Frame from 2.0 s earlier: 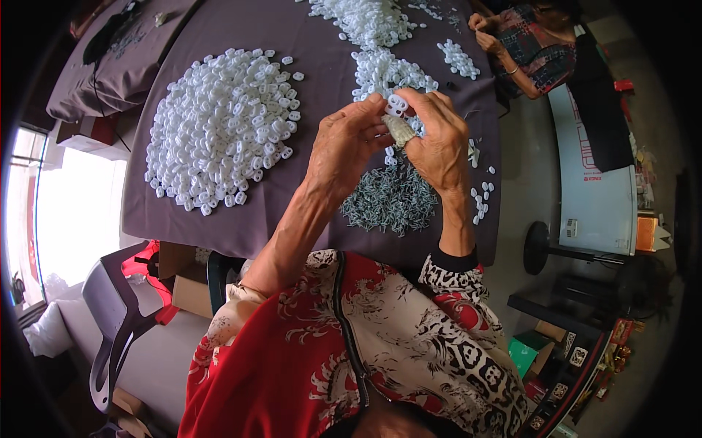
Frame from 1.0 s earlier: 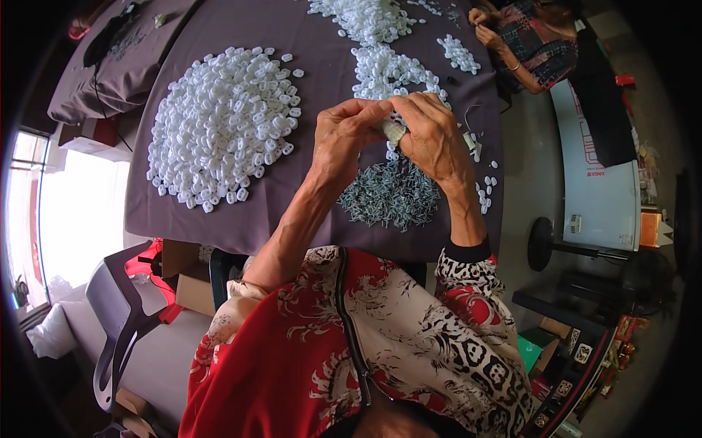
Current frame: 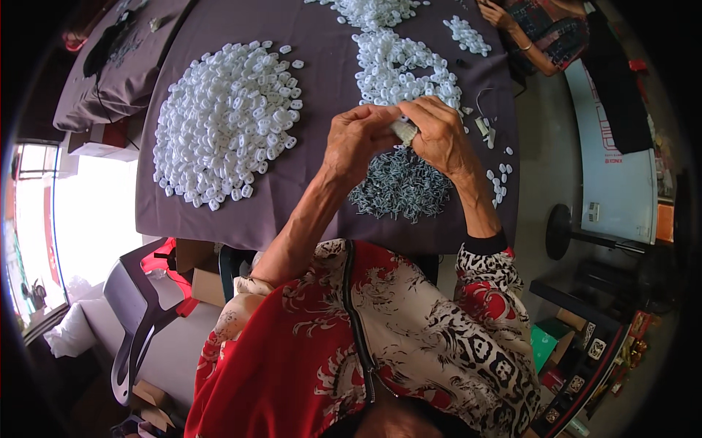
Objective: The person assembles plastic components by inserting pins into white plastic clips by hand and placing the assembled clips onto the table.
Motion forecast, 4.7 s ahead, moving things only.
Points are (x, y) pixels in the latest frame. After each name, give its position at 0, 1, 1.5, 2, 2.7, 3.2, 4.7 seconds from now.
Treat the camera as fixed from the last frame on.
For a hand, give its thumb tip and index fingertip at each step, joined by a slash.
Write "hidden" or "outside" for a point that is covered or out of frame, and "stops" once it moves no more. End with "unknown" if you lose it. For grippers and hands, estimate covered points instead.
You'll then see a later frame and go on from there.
small white plastic ring: hidden hidden hidden (374, 120) (377, 124) (381, 135) (371, 100)
left hand: (389, 110)/(393, 116) (312, 116)/(309, 106) (360, 131)/(359, 123) (370, 121)/(372, 121) (371, 126)/(372, 128) (371, 136)/(371, 131) (364, 100)/(368, 101)
right hand: (415, 124)/(404, 109) (382, 126)/(377, 124) (376, 127)/(377, 123) (385, 127)/(380, 124) (393, 136)/(385, 125) (393, 144)/(387, 133) (381, 104)/(375, 97)

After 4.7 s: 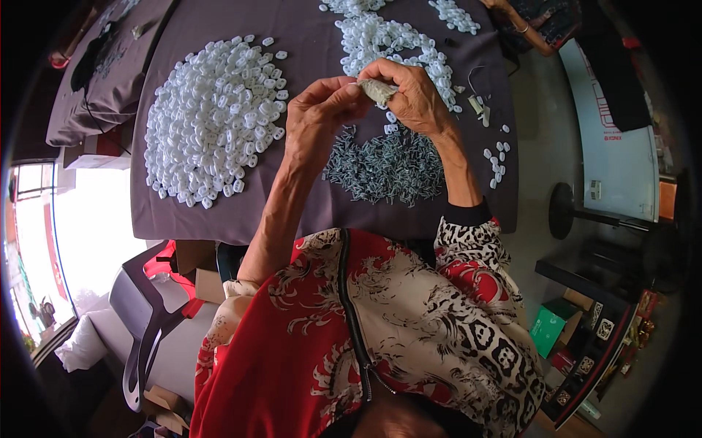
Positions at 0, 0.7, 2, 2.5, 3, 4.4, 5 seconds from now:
small white plastic ring: (358, 83) (320, 100) hidden hidden hidden (350, 99) (349, 93)
left hand: (349, 84)/(354, 84) (320, 103)/(324, 103) (370, 152)/(371, 145) (359, 104)/(362, 105) (350, 100)/(349, 100) (352, 106)/(356, 101) (352, 99)/(356, 96)
right hand: (368, 87)/(362, 80) (379, 132)/(371, 122) (436, 112)/(429, 104) (407, 107)/(405, 99) (381, 108)/(368, 97) (384, 106)/(374, 92) (377, 95)/(372, 85)

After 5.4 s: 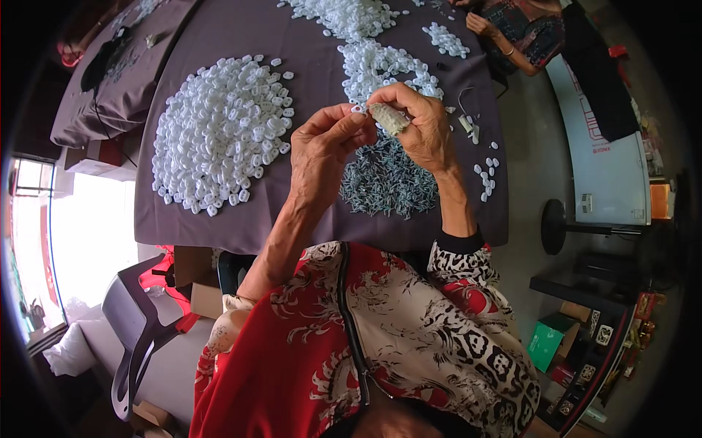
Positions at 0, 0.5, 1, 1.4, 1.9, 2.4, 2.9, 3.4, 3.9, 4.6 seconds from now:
small white plastic ring: (358, 108) (358, 107) (359, 84) (350, 70) (350, 81) (345, 79) (353, 83) (359, 89) (358, 88) (368, 92)
left hand: (357, 114)/(360, 113) (361, 111)/(364, 111) (361, 89)/(365, 88) (351, 74)/(353, 73) (352, 84)/(354, 83) (347, 82)/(353, 84) (357, 85)/(358, 85) (361, 93)/(364, 90) (360, 91)/(362, 90) (375, 93)/(375, 95)
right hand: (377, 111)/(373, 104) (380, 105)/(377, 100) (396, 87)/(386, 84) (390, 120)/(387, 117) (392, 108)/(387, 104) (399, 80)/(384, 65) (392, 79)/(387, 71) (381, 94)/(379, 81) (389, 93)/(381, 71) (403, 87)/(394, 68)

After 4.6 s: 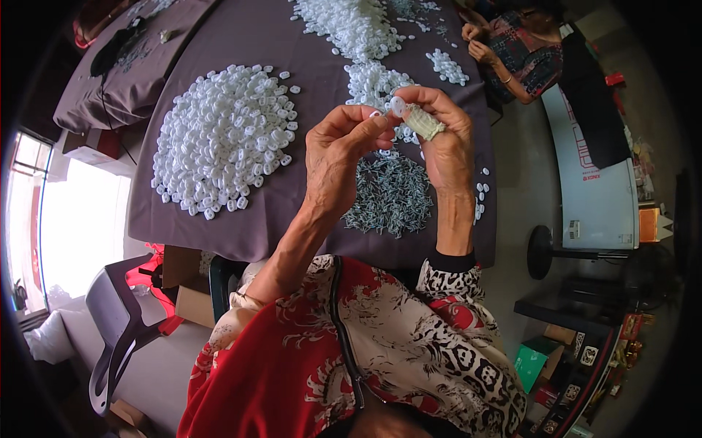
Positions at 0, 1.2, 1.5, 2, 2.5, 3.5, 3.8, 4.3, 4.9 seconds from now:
small white plastic ring: (375, 114) (357, 103) (339, 98) (334, 98) (360, 108) (383, 119) (385, 122) (384, 121) (356, 106)
white plastic clip: (397, 106) (383, 120) (382, 131) (380, 151) (378, 172) stops
left hand: (381, 115)/(381, 117) (360, 108)/(361, 108) (341, 101)/(343, 102) (338, 101)/(339, 101) (362, 111)/(363, 112) (388, 126)/(387, 124) (389, 129)/(389, 126) (388, 128)/(387, 126) (357, 111)/(360, 110)
right hand: (407, 111)/(401, 93) (401, 122)/(389, 111) (382, 166)/(376, 162) (349, 142)/(349, 144) (396, 122)/(389, 118) (408, 125)/(396, 99) (407, 127)/(395, 100) (399, 125)/(386, 105) (393, 135)/(389, 128)

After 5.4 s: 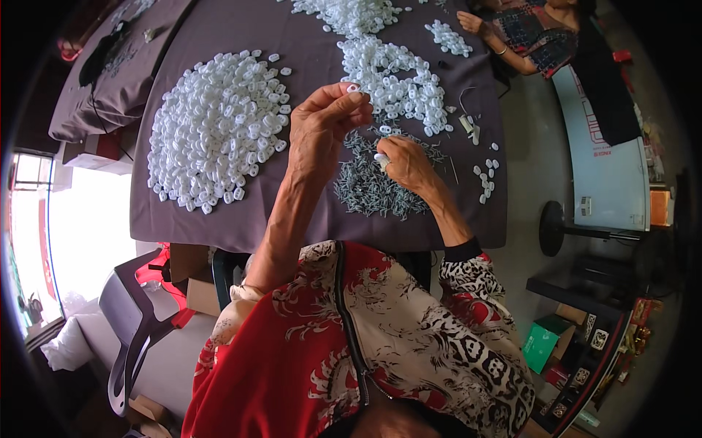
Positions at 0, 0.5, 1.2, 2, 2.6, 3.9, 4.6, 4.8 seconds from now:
small white plastic ring: (352, 89) (361, 93) (369, 91) (365, 90) (365, 90) (367, 91) stops
white plastic clip: (380, 158) (401, 92) (370, 83) (358, 85) (356, 89) (372, 85) (387, 88) (391, 88)
left hand: (354, 92)/(356, 90) (363, 93)/(365, 96) (370, 94)/(374, 97) (368, 93)/(373, 96) (371, 92)/(375, 94) (372, 95)/(374, 96) stops
right hand: (388, 156)/(384, 151) (412, 100)/(404, 85) (406, 87)/(398, 69) (400, 89)/(392, 70) (394, 93)/(386, 74) (396, 93)/(390, 74) (398, 95)/(390, 78) (394, 97)/(387, 81)

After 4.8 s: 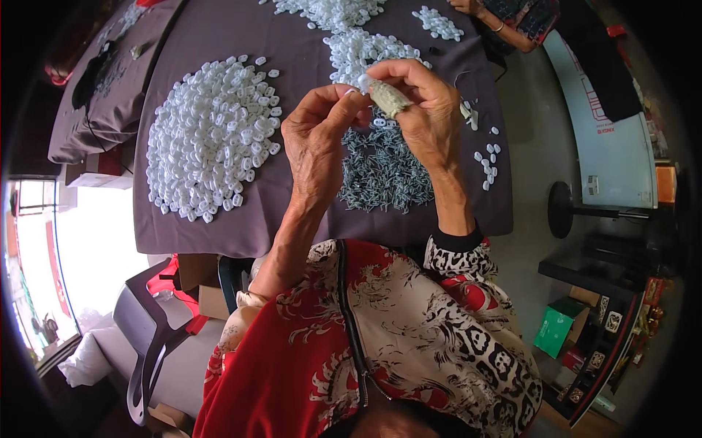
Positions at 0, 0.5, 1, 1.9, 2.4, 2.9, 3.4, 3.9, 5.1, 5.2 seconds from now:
white plastic clip: (364, 83) (359, 86) (364, 86) (371, 98) (376, 100) (377, 102) (376, 105) stops
left hand: (357, 95)/(360, 96) (354, 93)/(356, 91) (346, 87)/(357, 91) (352, 88)/(362, 97) (360, 91)/(369, 97) (361, 93)/(371, 99) (361, 97)/(372, 103) (356, 96)/(368, 102) (364, 101)/(373, 107) (365, 102)/(373, 108)
right hand: (379, 90)/(370, 75) (376, 93)/(366, 79) (381, 103)/(367, 75) (381, 108)/(368, 83) (385, 105)/(372, 84) (393, 105)/(376, 87) (397, 110)/(376, 92) (396, 110)/(379, 95) (399, 111)/(382, 99) (399, 111)/(382, 99)

